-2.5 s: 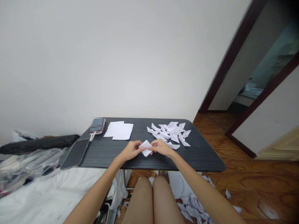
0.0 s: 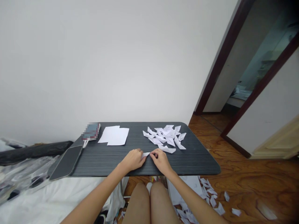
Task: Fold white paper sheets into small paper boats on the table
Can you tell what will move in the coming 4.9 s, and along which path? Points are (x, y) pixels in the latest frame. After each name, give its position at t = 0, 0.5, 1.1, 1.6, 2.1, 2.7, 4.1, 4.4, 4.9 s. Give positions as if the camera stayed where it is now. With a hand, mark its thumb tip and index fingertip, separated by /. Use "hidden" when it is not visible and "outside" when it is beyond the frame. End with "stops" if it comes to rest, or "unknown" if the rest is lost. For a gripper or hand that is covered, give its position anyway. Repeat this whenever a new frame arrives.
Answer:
white folded paper boat: (147, 154) (144, 141) (145, 139) (143, 140) (143, 140) (145, 143) (143, 141) (144, 143) (143, 144)
left hand: (146, 157)/(142, 157) (144, 141)/(145, 139) (143, 141)/(145, 135) (141, 138)/(143, 138) (146, 142)/(146, 147) (146, 143)/(146, 152) (143, 142)/(144, 140) (143, 144)/(144, 141) (140, 142)/(142, 140)
right hand: (152, 154)/(150, 154) (145, 139)/(142, 142) (146, 139)/(143, 135) (146, 139)/(143, 138) (145, 140)/(144, 139) (145, 138)/(145, 142) (143, 143)/(145, 140) stops

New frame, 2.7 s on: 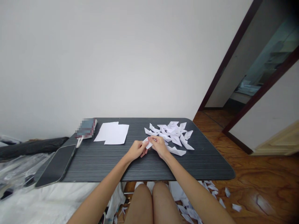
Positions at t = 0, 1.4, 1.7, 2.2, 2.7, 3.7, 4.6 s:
white folded paper boat: (148, 143) (146, 141) (146, 143) (145, 144) (144, 146) (145, 150) (144, 148)
left hand: (149, 143)/(148, 153) (146, 142)/(146, 139) (145, 144)/(147, 140) (142, 142)/(144, 139) (140, 144)/(144, 143) (143, 154)/(144, 153) (142, 150)/(142, 141)
right hand: (148, 137)/(147, 142) (146, 143)/(148, 140) (145, 143)/(147, 142) (146, 145)/(146, 141) (149, 146)/(146, 146) (148, 152)/(146, 153) (147, 149)/(149, 149)

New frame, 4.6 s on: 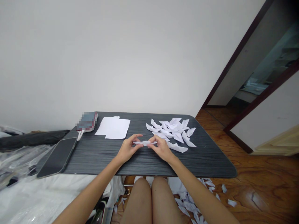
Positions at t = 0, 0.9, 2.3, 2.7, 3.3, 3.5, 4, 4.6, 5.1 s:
white folded paper boat: (145, 143) (147, 145) (155, 139) (155, 138) (156, 140) stops
white paper sheet: (118, 129) (118, 129) (118, 129) (116, 128) (116, 129) (116, 128) (116, 129) (115, 130) (131, 115)
right hand: (148, 145)/(150, 145) (154, 146)/(149, 144) (158, 145)/(154, 145) (160, 142)/(156, 142) (127, 142)/(125, 139) (123, 137)/(122, 136) (123, 136)/(122, 136) (123, 136)/(123, 137) (141, 124)/(141, 120)

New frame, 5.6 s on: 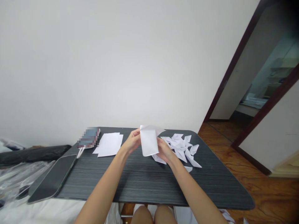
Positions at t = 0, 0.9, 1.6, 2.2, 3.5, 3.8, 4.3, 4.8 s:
white paper sheet: (150, 139) (152, 131) (153, 139) (153, 146) (151, 145) (151, 144) (150, 142) (145, 139)
left hand: (145, 134)/(147, 133) (147, 131)/(147, 134) (142, 132)/(146, 129) (149, 140)/(151, 135) (149, 137)/(149, 138) (148, 135)/(148, 137) (145, 134)/(145, 136) (139, 130)/(140, 131)
right hand: (154, 139)/(150, 138) (158, 133)/(154, 133) (164, 136)/(159, 135) (159, 137)/(156, 131) (157, 137)/(160, 137) (157, 136)/(157, 133) (154, 138)/(153, 140) (151, 147)/(152, 149)

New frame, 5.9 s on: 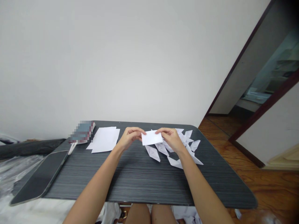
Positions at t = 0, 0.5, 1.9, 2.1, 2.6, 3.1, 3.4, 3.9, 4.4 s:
white paper sheet: (152, 138) (150, 130) (151, 142) (150, 143) (149, 142) (155, 137) (159, 132) (152, 133) (152, 134)
left hand: (142, 133)/(146, 134) (147, 131)/(148, 130) (149, 135)/(151, 138) (148, 133)/(149, 138) (145, 132)/(146, 138) (155, 139)/(153, 143) (150, 137)/(150, 134) (154, 140)/(150, 124) (147, 134)/(148, 121)
right hand: (160, 133)/(156, 133) (159, 131)/(160, 125) (154, 136)/(153, 135) (154, 137)/(153, 135) (154, 134)/(152, 136) (161, 129)/(159, 130) (165, 126)/(164, 128) (155, 132)/(153, 127) (158, 129)/(155, 124)

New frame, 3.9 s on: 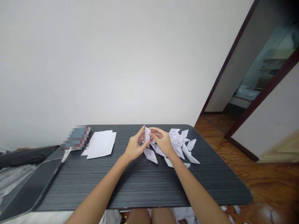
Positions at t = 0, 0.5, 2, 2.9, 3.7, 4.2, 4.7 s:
white paper sheet: (147, 135) (148, 136) (150, 138) (150, 138) (150, 141) (150, 138) (148, 137)
left hand: (150, 142)/(145, 126) (142, 136)/(143, 123) (144, 135)/(146, 137) (144, 135)/(145, 137) (145, 136)/(145, 140) (144, 135)/(145, 137) (142, 133)/(143, 135)
right hand: (150, 134)/(148, 129) (154, 131)/(150, 125) (150, 137)/(145, 133) (151, 137)/(145, 136) (150, 138)/(144, 139) (146, 140)/(143, 135) (145, 142)/(142, 134)

